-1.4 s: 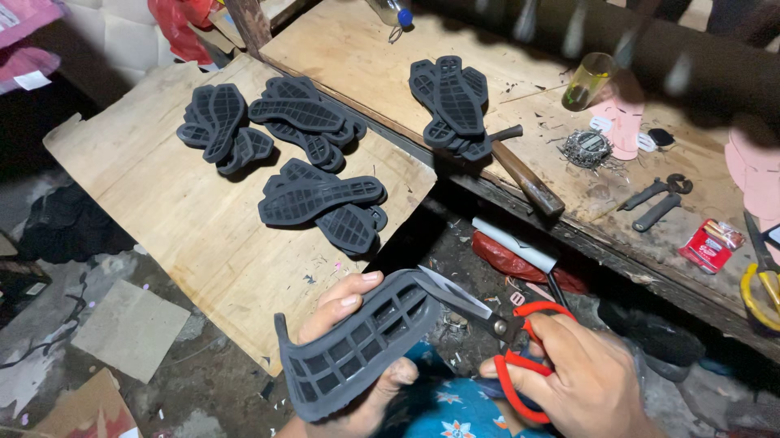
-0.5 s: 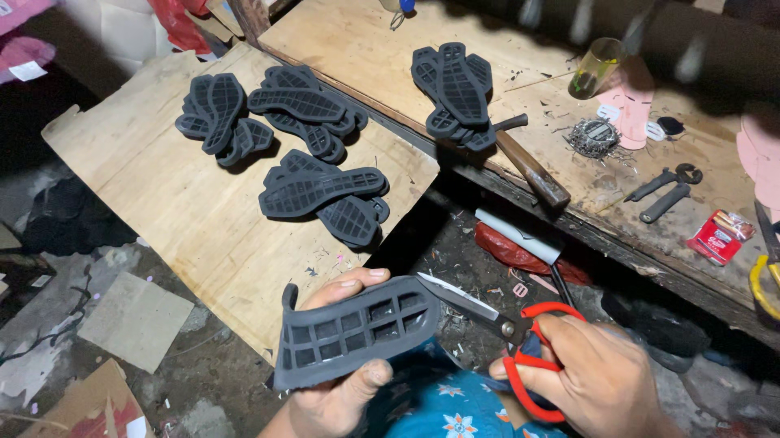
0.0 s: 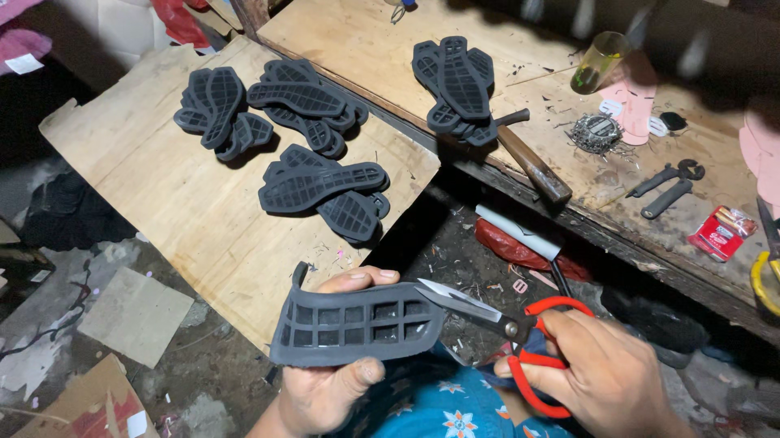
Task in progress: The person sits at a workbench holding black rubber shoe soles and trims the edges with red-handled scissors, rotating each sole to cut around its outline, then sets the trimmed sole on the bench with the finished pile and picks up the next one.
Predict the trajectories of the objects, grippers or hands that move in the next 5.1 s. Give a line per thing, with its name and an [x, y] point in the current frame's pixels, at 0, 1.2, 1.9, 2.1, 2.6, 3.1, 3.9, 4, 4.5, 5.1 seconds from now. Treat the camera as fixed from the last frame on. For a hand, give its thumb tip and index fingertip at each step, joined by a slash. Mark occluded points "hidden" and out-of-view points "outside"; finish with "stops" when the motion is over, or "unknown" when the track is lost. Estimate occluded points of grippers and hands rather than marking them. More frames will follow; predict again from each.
red-handled scissors: [512, 328] [518, 307] [514, 301] [507, 326] [506, 341] [507, 345] [531, 330] [528, 312] [505, 334] [498, 329]
black rubber shoe sole: [345, 326] [447, 320] [415, 297] [400, 289] [397, 302] [401, 305] [401, 298] [420, 325] [406, 321] [413, 315]
left hand: [376, 369]/[362, 279] [401, 297]/[456, 323] [443, 332]/[402, 245] [432, 322]/[384, 235] [420, 334]/[394, 241] [435, 336]/[401, 249] [376, 322]/[373, 233] [341, 298]/[378, 230] [324, 296]/[365, 228] [356, 322]/[376, 237]
right hand: [505, 374]/[541, 325] [491, 353]/[497, 303] [496, 371]/[503, 295] [493, 377]/[523, 318] [506, 388]/[528, 345] [501, 394]/[535, 354] [513, 373]/[531, 330] [516, 366]/[530, 309] [489, 390]/[484, 331] [495, 382]/[522, 331]

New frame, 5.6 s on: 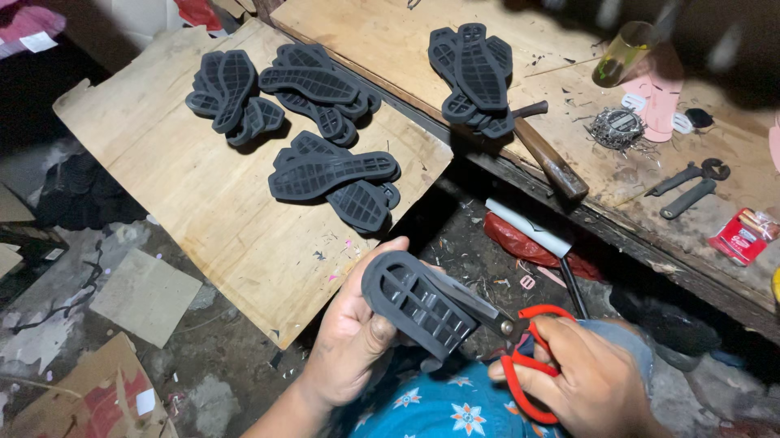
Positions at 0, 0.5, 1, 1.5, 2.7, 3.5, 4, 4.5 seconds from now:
black rubber shoe sole: [429, 316] [426, 309] [431, 316] [437, 323] [395, 282] [396, 287] stops
left hand: [384, 322]/[403, 241] [362, 301]/[391, 235] [384, 321]/[402, 249] [397, 326]/[413, 257] [400, 289]/[384, 231] [409, 302]/[384, 229] [420, 319]/[403, 239] [427, 324]/[403, 242]
right hand: [508, 377]/[537, 332] [483, 369]/[508, 313] [488, 371]/[518, 321] [495, 372]/[529, 321] [502, 362]/[536, 309] [493, 373]/[523, 320] [510, 369]/[534, 328] [503, 370]/[532, 329]

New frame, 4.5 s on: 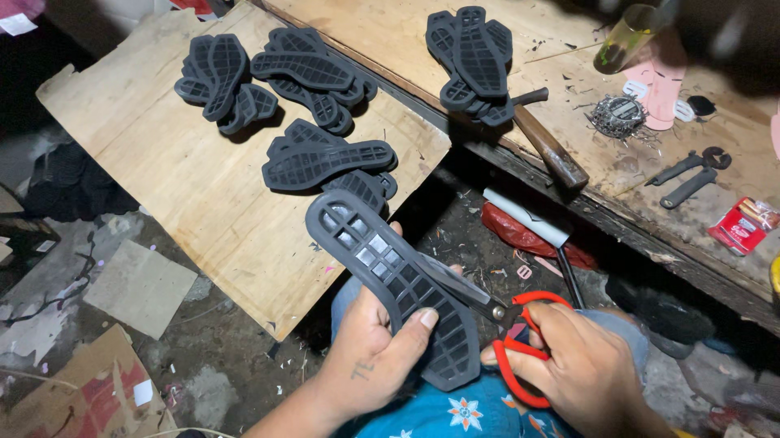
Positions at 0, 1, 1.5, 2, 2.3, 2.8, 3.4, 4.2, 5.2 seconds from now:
red-handled scissors: [498, 313] [498, 314] [500, 312] [519, 293] [547, 308] [489, 332] [485, 336] [477, 336] [472, 347]
black rubber shoe sole: [399, 280] [402, 281] [407, 280] [465, 355] [465, 301] [369, 255] [366, 263] [388, 283] [403, 297]
left hand: [426, 316]/[401, 233] [436, 322]/[451, 279] [441, 322]/[459, 285] [448, 327]/[470, 299] [421, 292]/[448, 285] [378, 272]/[380, 255] [380, 274]/[387, 260] [390, 290]/[409, 280] [414, 317]/[431, 309]
right hand: [501, 361]/[530, 319] [496, 365]/[530, 326] [504, 355]/[525, 321] [493, 355]/[485, 315] [495, 358]/[492, 309] [478, 393]/[496, 331] [473, 387]/[500, 341] [470, 381]/[493, 337] [477, 405]/[468, 370]

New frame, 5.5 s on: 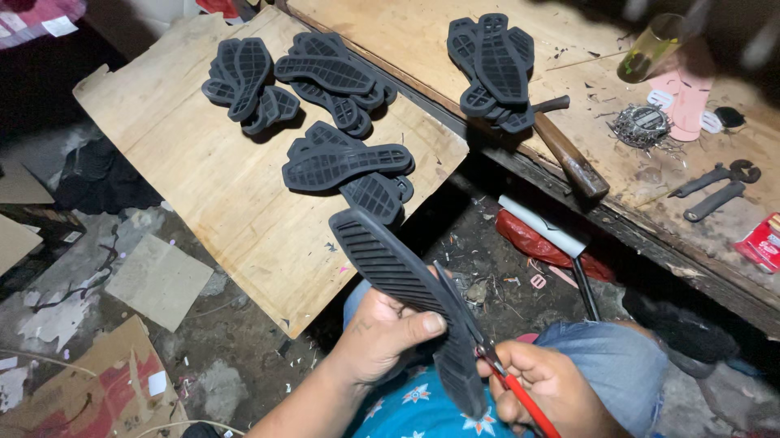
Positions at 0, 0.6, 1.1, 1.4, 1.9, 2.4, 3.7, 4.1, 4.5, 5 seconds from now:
red-handled scissors: [491, 353] [503, 338] [523, 335] [584, 291] [712, 269] [687, 294] [507, 315] [503, 321] [502, 325] [545, 296]
black rubber shoe sole: [427, 298] [424, 310] [421, 303] [486, 341] [464, 282] [450, 291] [407, 315] [414, 317] [418, 318] [414, 290]
left hand: [433, 317]/[439, 282] [401, 305]/[397, 279] [420, 315]/[429, 296] [485, 376]/[474, 323] [374, 300]/[354, 266] [372, 325]/[343, 288] [404, 308]/[404, 276] [403, 305]/[395, 266] [410, 310]/[406, 273] [427, 299]/[419, 281]
right hand: [494, 408]/[481, 372] [485, 391]/[503, 333] [506, 373]/[516, 323] [521, 342]/[537, 293] [607, 305]/[629, 259] [596, 332]/[612, 280] [503, 378]/[520, 314] [531, 372]/[522, 333] [505, 374]/[522, 323] [533, 316]/[545, 301]

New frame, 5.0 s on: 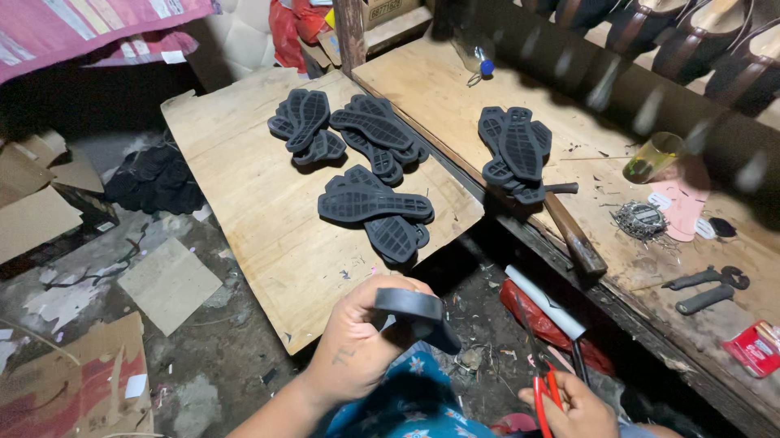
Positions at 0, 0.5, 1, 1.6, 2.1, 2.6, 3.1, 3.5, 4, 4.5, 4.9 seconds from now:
red-handled scissors: [540, 371] [524, 386] [519, 387] [547, 354] [485, 360] [490, 368] [496, 372] [514, 380] [523, 395] [595, 417] [572, 412]
black rubber shoe sole: [417, 319] [394, 337] [385, 358] [438, 330] [435, 345] [436, 351] [437, 350] [422, 335] [420, 336] [352, 266] [322, 334]
left hand: [427, 329]/[423, 311] [349, 279]/[393, 213] [330, 252]/[439, 259] [404, 297]/[406, 268] [380, 301]/[391, 277] [383, 308]/[392, 283] [394, 316]/[402, 287] [429, 355]/[428, 324] [423, 354]/[437, 323] [355, 244]/[355, 221] [284, 205]/[330, 201]
right hand: [525, 390]/[539, 377] [500, 401]/[518, 391] [491, 397]/[505, 383] [526, 377]/[539, 351] [493, 410]/[515, 353] [492, 407]/[520, 363] [496, 412]/[515, 372] [503, 419]/[533, 375] outside/[558, 398] outside/[577, 423] [547, 434]/[553, 429]

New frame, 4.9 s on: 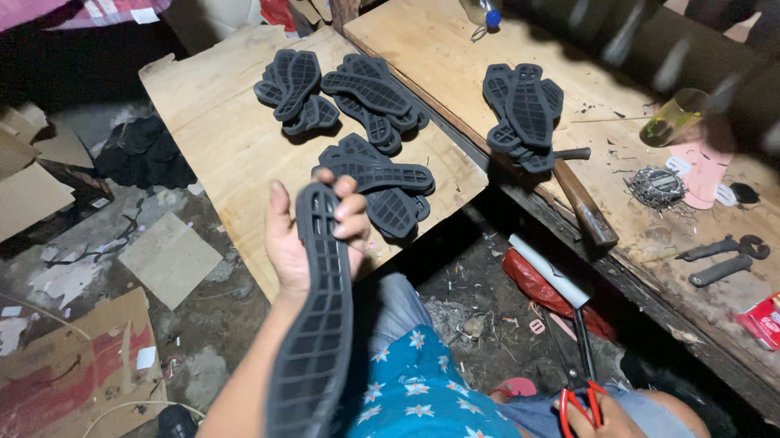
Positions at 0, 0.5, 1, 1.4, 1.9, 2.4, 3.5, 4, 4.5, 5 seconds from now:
red-handled scissors: [573, 378] [551, 378] [566, 375] [526, 364] [488, 327] [444, 333] hidden hidden [480, 345] [546, 339]
black rubber shoe sole: [319, 314] [365, 405] [338, 248] [373, 173] [379, 183] stops
bunch of black rubber soles: [177, 423] [177, 423] [177, 423] [177, 423] [177, 423] [177, 423] outside [180, 437] outside [286, 308]
left hand: [271, 181]/[321, 175] [401, 301]/[453, 308] [328, 199]/[309, 176] [417, 198]/[406, 179] [372, 364]/[364, 348] outside outside [225, 418]/[216, 430] outside [314, 343]/[301, 313]
right hand: [547, 399]/[554, 394] [522, 423]/[567, 367] [547, 403]/[568, 379] [511, 397]/[519, 388] [497, 353]/[497, 333] [444, 352]/[435, 333] [454, 390]/[457, 376] [437, 390]/[440, 377] [459, 377]/[451, 367] [545, 365]/[544, 350]

